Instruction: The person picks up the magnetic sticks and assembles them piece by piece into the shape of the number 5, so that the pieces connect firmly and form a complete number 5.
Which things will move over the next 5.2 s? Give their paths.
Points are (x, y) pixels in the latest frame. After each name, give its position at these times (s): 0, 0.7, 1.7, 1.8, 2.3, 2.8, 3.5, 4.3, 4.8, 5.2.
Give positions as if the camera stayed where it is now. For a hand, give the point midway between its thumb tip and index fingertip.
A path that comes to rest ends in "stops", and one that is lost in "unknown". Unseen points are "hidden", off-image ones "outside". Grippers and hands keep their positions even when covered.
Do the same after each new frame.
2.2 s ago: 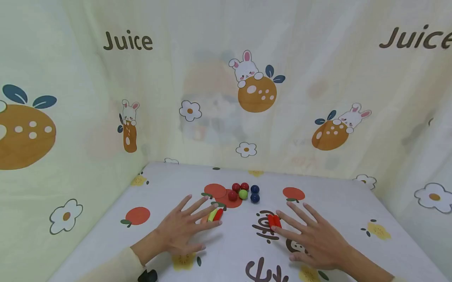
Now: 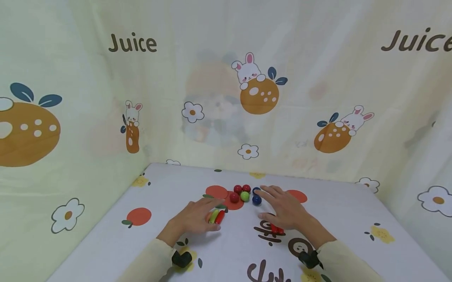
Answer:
red magnetic ball: (234, 197) (234, 197) (234, 197) (233, 199) hidden hidden (238, 196) (246, 197) (251, 200) (254, 204)
red magnetic stick: (220, 217) (220, 217) (220, 217) (220, 217) (220, 217) (221, 217) (223, 208) (225, 202) stops
left hand: (230, 211) (233, 211) (229, 217) (230, 218) (230, 217) (230, 216) (233, 208) (236, 201) (236, 200) (235, 204)
right hand: (263, 202) (251, 195) (239, 199) (239, 199) (240, 200) (239, 199) (244, 196) (249, 196) (254, 198) (257, 201)

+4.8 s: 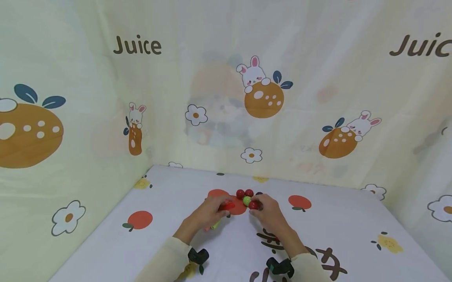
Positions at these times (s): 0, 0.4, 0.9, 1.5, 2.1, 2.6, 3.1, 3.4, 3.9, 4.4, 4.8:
red magnetic ball: (254, 205) (257, 209) (258, 215) (260, 217) stops
red magnetic stick: (228, 206) (228, 208) (234, 211) (242, 213) (248, 217) stops
left hand: (239, 205) (238, 209) (245, 211) (252, 214) (256, 217) (257, 217) (256, 217) (255, 216) (251, 211) (250, 206) (247, 197)
right hand: (257, 203) (260, 207) (261, 212) (263, 216) stops

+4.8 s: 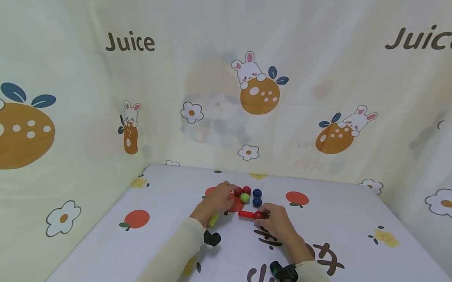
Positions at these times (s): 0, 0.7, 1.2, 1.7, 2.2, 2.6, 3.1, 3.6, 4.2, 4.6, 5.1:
red magnetic ball: (237, 191) (238, 191) (236, 195) (234, 198) (231, 199) (230, 202) (233, 208) stops
left hand: (244, 194) (244, 190) (245, 194) (244, 197) (242, 199) (242, 205) (244, 210) stops
right hand: (261, 215) (262, 216) (262, 216) (262, 216) (262, 216) (262, 216) (262, 216) (262, 216) (261, 213) (263, 211) (271, 211)

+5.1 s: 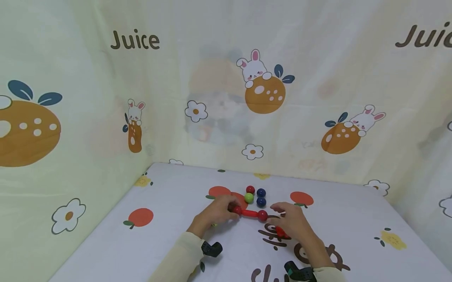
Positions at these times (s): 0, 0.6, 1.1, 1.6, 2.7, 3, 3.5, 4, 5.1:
light green magnetic stick: (215, 225) (215, 225) (215, 225) (215, 225) (224, 219) (230, 219) (235, 220) stops
left hand: (248, 210) (248, 208) (248, 206) (242, 205) (234, 217) (239, 216) (242, 218) (244, 218) (248, 205)

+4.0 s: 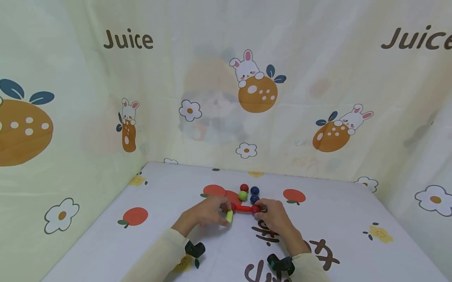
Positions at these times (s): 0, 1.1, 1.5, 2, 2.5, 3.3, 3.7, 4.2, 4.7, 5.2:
light green magnetic ball: (243, 196) (243, 196) (243, 196) (243, 195) (243, 197) (237, 195) (235, 195) (233, 201) (230, 214) (230, 219)
left hand: (238, 216) (242, 202) (246, 193) (251, 194) (253, 196) (248, 195) (246, 195) (244, 201) (242, 215) (241, 221)

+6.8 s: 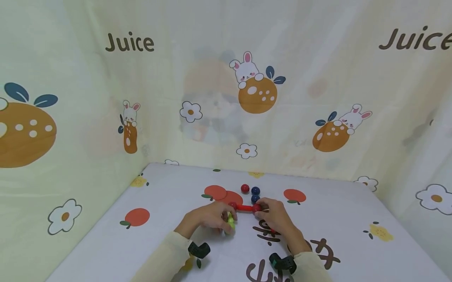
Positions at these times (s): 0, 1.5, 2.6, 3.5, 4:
red magnetic stick: hidden (273, 225) (269, 226) (253, 226) (245, 229)
left hand: (242, 223) (240, 213) stops
right hand: (261, 207) (273, 204) (272, 225) (257, 227) (250, 229)

